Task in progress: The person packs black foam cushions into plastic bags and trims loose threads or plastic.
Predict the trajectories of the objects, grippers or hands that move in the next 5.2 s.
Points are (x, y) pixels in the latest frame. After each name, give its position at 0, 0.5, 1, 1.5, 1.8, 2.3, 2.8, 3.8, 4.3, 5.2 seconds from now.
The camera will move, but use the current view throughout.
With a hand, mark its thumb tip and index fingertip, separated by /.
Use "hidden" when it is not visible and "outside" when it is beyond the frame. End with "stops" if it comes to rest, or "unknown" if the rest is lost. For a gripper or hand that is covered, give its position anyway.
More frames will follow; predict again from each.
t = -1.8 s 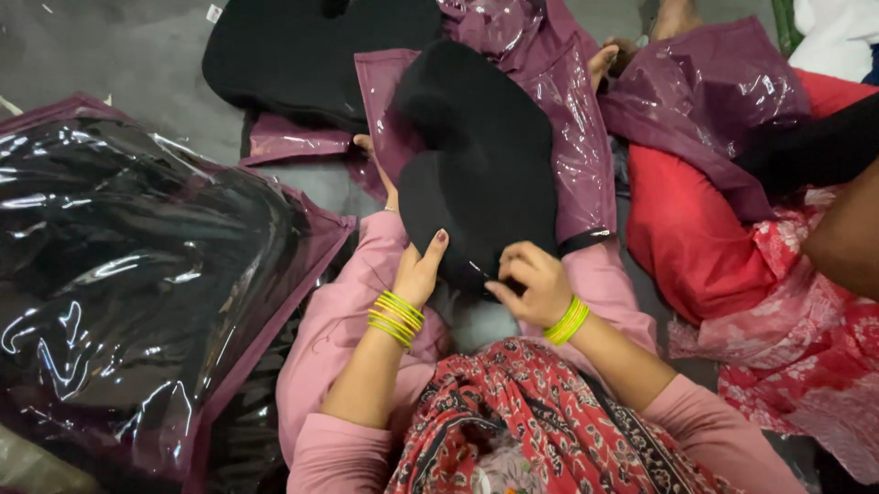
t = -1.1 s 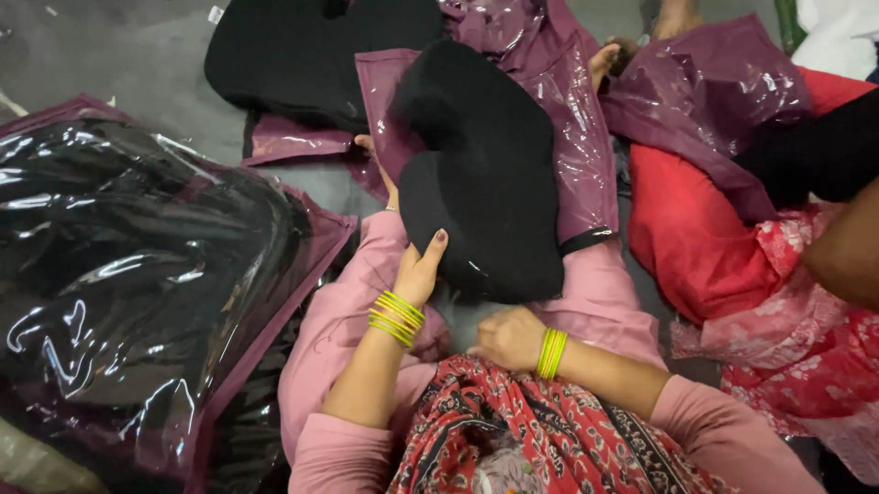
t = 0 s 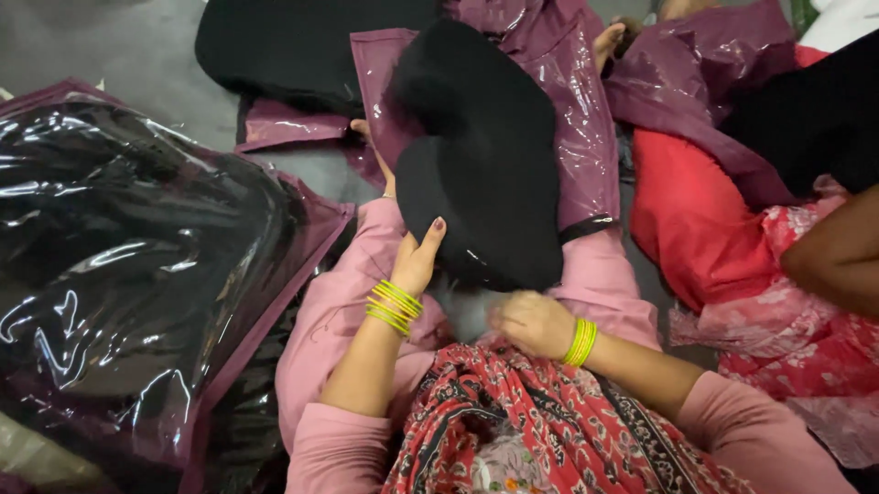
black U-shaped foam cushion: (478, 155) (489, 170) (495, 171) (489, 165) (491, 155) (493, 152) (490, 155) (487, 181) (504, 139) (515, 171)
left hand: (438, 222)/(444, 214) (439, 223)/(448, 217) (439, 217)/(449, 213) (447, 224)/(452, 218) (451, 224)/(455, 216) (450, 221)/(454, 216) (451, 221)/(452, 211) (402, 215)/(390, 191) (391, 266)/(383, 212) (476, 275)/(453, 235)
right hand: (503, 343)/(496, 326) (487, 291)/(495, 284) (481, 303)/(485, 290) (493, 260)/(494, 249) (489, 263)/(495, 257) (477, 250)/(488, 248) (495, 250)/(504, 251) (525, 315)/(530, 316) (595, 245)/(588, 213) (583, 196)/(608, 169)

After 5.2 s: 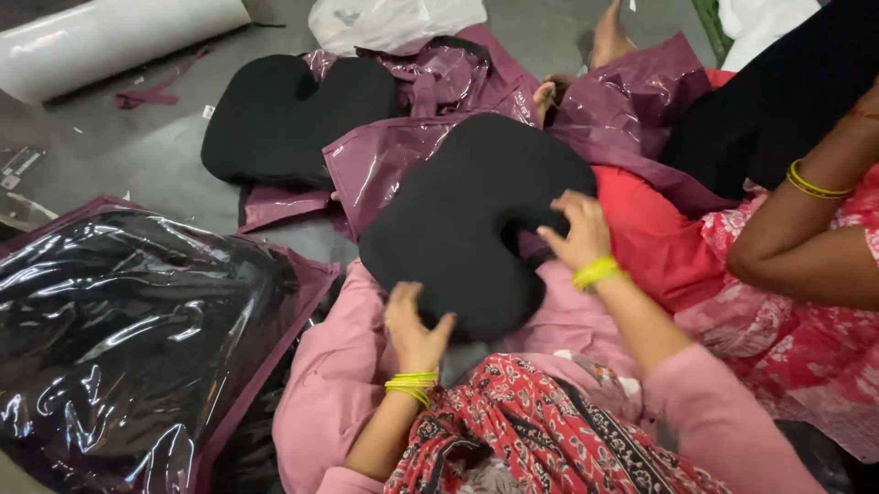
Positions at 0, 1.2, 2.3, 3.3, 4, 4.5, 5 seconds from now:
black U-shaped foam cushion: (474, 220) (463, 220) (550, 246) (688, 253) (628, 262) (516, 318) (433, 361)
purple and clear plastic zip bag: (385, 165) (385, 165) (385, 165) (430, 153) (314, 188) (321, 173) (331, 169)
left hand: (455, 320)/(426, 286) (364, 297)/(329, 259) (519, 333)/(446, 238) (355, 172)/(344, 131) (363, 260)/(361, 253) (366, 186)/(372, 181) (306, 175)/(320, 140)
right hand: (542, 231)/(557, 204) (579, 229)/(570, 207) (595, 290)/(616, 265) (623, 327)/(601, 327) (613, 305)/(585, 303) (583, 315)/(567, 320) (517, 358)/(483, 349)

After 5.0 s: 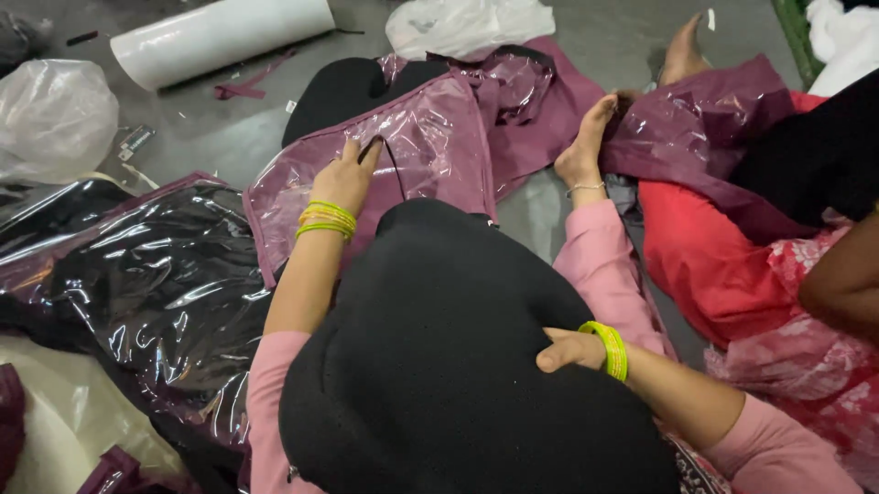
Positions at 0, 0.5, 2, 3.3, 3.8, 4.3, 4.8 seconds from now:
black U-shaped foam cushion: (460, 357) (459, 346) (413, 266) (397, 282) (435, 124) (473, 62) (490, 200)
purple and clear plastic zip bag: (385, 165) (375, 167) (344, 173) (369, 209) (424, 163) (468, 91) (499, 215)
left hand: (362, 168)/(378, 137) (348, 168)/(363, 136) (273, 299)/(271, 280) (240, 350)/(232, 333) (37, 164)/(39, 105) (150, 110)/(169, 92) (423, 275)/(426, 255)
right hand: (544, 363)/(510, 352) (513, 326)/(498, 326) (413, 279)/(414, 288) (535, 188)/(529, 181) (687, 27)/(686, 9) (780, 76)/(782, 47) (645, 310)/(648, 285)

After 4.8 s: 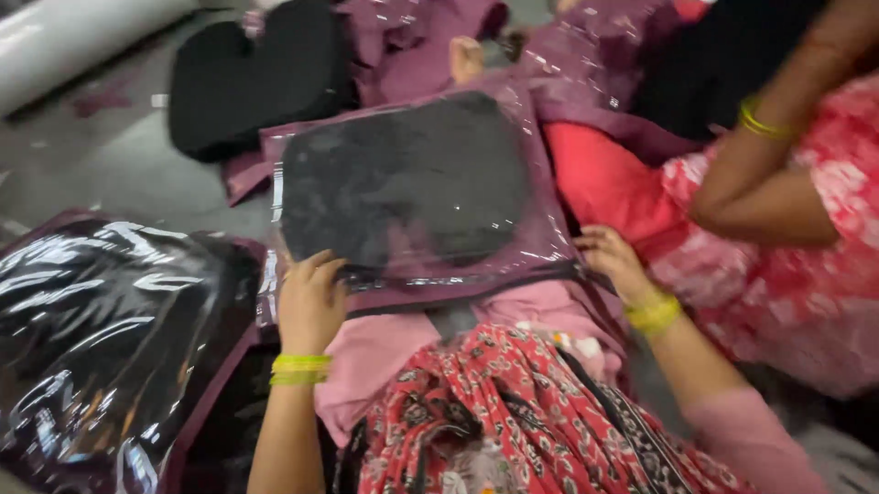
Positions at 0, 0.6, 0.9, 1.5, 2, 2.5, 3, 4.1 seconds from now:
black U-shaped foam cushion: (401, 181) (380, 190) (379, 194) (376, 190) (399, 196) (413, 188) (425, 204) outside
purple and clear plastic zip bag: (412, 199) (387, 210) (387, 210) (383, 207) (407, 216) (422, 200) (434, 214) outside
left hand: (344, 285)/(342, 261) (546, 284)/(532, 282) (545, 277)/(532, 283) (551, 270)/(544, 272) (434, 292)/(422, 301) (242, 342)/(219, 348) (312, 253)/(327, 259) outside
right hand: (581, 259)/(580, 233) (547, 268)/(547, 273) (548, 266)/(548, 280) (554, 253)/(550, 272) (598, 251)/(590, 261) (606, 243)/(603, 258) (589, 244)/(578, 255) (503, 307)/(494, 293)

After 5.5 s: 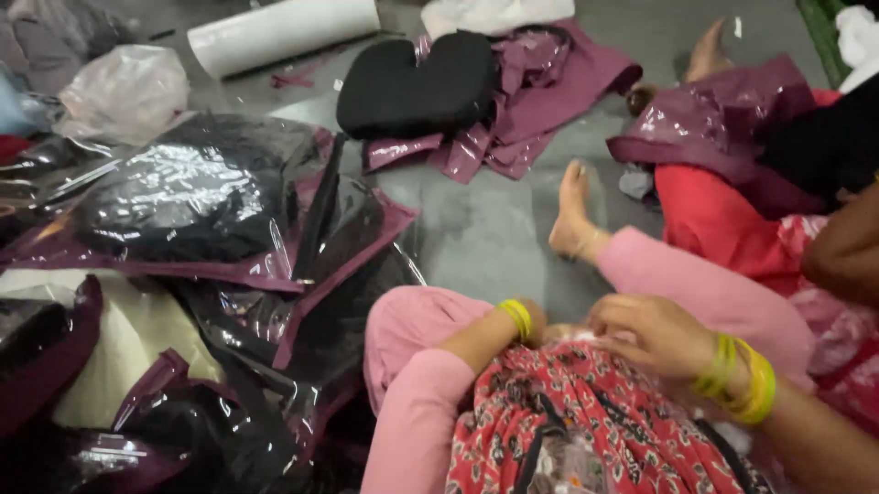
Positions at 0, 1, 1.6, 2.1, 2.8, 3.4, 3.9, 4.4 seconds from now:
black U-shaped foam cushion with white tag: (416, 86) (410, 89) (443, 127) (455, 196) (491, 198) (495, 213) (520, 221) (557, 231)
left hand: (543, 340)/(533, 330) (457, 146)/(446, 158) (467, 191)/(460, 198) (452, 250)/(446, 254) (400, 245)/(384, 244) (414, 250)/(409, 238) unknown
right hand: (598, 347)/(594, 329) (537, 236)/(550, 189) (517, 250)/(528, 226) (502, 308)/(522, 294) (535, 333)/(544, 311) (535, 347)/(538, 324) (552, 338)/(557, 318) (593, 301)/(602, 287)

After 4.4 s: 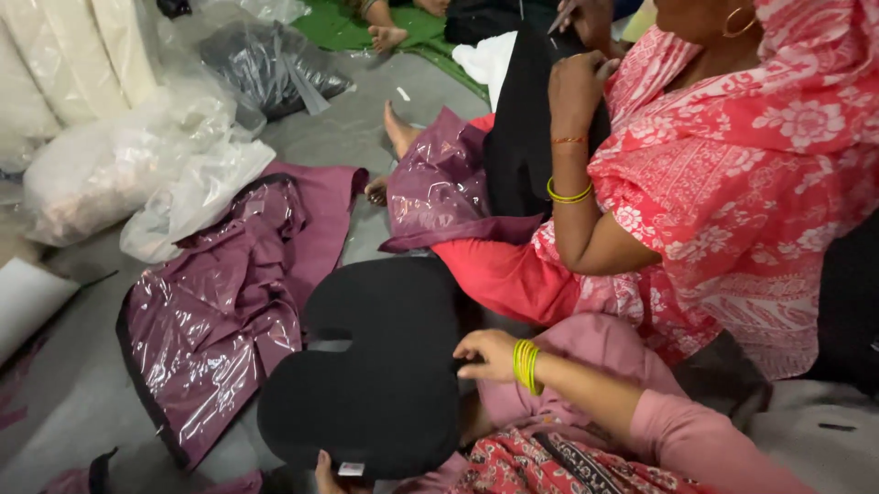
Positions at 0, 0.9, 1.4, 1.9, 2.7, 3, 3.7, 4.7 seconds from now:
black U-shaped foam cushion with white tag: (378, 368) (389, 365) (374, 383) (378, 378) stops
right hand: (459, 375)/(457, 355) (457, 356)/(458, 312) (457, 353)/(458, 329) (449, 360)/(455, 332) (446, 362)/(452, 334) (446, 363)/(452, 334) (475, 242)/(478, 215) (485, 198)/(491, 170)

